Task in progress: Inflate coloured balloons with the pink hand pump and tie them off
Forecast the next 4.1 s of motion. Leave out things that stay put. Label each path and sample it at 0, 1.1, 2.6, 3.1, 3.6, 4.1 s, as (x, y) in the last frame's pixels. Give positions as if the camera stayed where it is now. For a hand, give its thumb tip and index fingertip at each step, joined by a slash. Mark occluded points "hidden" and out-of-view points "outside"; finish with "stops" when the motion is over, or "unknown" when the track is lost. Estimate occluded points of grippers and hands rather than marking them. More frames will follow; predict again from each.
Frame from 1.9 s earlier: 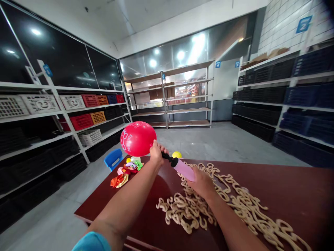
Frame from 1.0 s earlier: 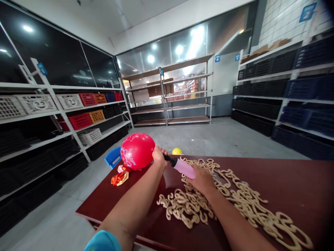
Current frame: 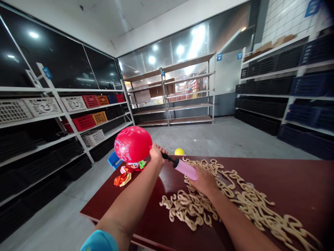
red Hello Kitty balloon: (133, 144) (131, 144) (139, 147) (116, 134) (138, 152) (121, 139)
left hand: (156, 141)/(157, 148) (150, 141)/(152, 147) (156, 144)/(157, 151) (141, 135)/(141, 141) (158, 145)/(160, 152) (147, 137)/(148, 144)

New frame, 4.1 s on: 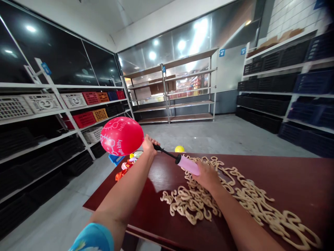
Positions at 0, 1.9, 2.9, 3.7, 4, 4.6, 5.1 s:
red Hello Kitty balloon: (122, 136) hidden (187, 129) (178, 134) (188, 143) (187, 145) (193, 145)
pink hand pump: (187, 165) hidden (221, 188) stops

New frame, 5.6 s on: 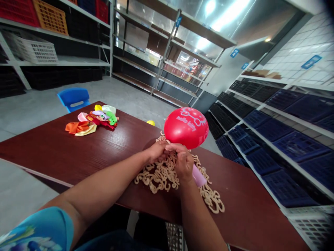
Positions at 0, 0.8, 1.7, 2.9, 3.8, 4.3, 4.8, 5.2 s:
red Hello Kitty balloon: (186, 128) (178, 121) (185, 124) (175, 124) (177, 123) (176, 123) (167, 124) (165, 124)
small white balloon clip: (168, 142) (168, 141) (164, 137) (170, 144) (169, 142) (169, 142) (176, 146) (174, 146)
left hand: (171, 146)/(168, 149) (172, 145)/(166, 146) (164, 136)/(163, 144) (171, 143)/(170, 150) (170, 143)/(170, 149) (169, 142)/(169, 147) (176, 151)/(171, 156) (175, 151)/(170, 156)
right hand: (182, 152)/(171, 148) (175, 142)/(165, 140) (167, 147)/(166, 145) (170, 146)/(172, 148) (173, 144)/(174, 143) (172, 144)/(171, 145) unknown

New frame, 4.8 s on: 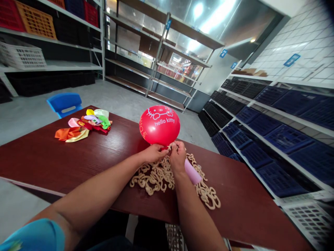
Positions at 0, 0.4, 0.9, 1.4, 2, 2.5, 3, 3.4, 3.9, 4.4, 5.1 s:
red Hello Kitty balloon: (160, 125) (158, 125) (163, 117) (159, 115) hidden hidden hidden hidden hidden hidden hidden
pink hand pump: (192, 171) (192, 171) (192, 171) (192, 171) (192, 171) (192, 171) (192, 171) (192, 171) (192, 171) (192, 171) (178, 154)
orange balloon: (65, 134) (65, 134) (65, 134) (65, 134) (65, 134) (65, 135) (74, 119) (141, 136) (159, 144) (157, 145) (141, 136)
left hand: (170, 151)/(166, 157) (169, 151)/(165, 156) (159, 132)/(158, 137) (159, 129)/(156, 131) (77, 118)/(81, 119) (70, 136)/(65, 135) (76, 115)/(76, 119) (137, 132)/(138, 131) (155, 145)/(157, 143) (156, 137)/(161, 137) (145, 129)/(148, 127)

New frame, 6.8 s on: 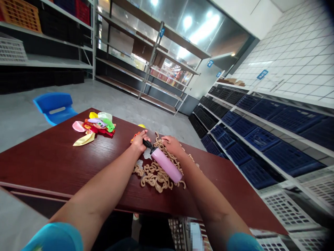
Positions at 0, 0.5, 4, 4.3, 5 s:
pink hand pump: (165, 163) (164, 167) (176, 145) (176, 146) (168, 146)
orange balloon: (134, 138) (134, 138) hidden (130, 84) (128, 111)
right hand: (163, 140)/(161, 140) (158, 139)/(156, 139) (168, 153)/(172, 145) (170, 153)/(172, 148) (166, 155)/(170, 149)

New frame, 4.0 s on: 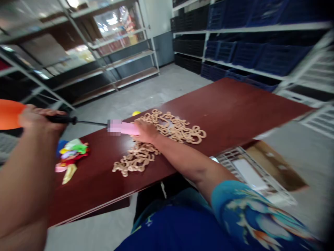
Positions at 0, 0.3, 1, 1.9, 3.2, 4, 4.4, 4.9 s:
orange balloon: hidden (12, 120) (57, 138) outside (42, 123) outside (12, 117) outside

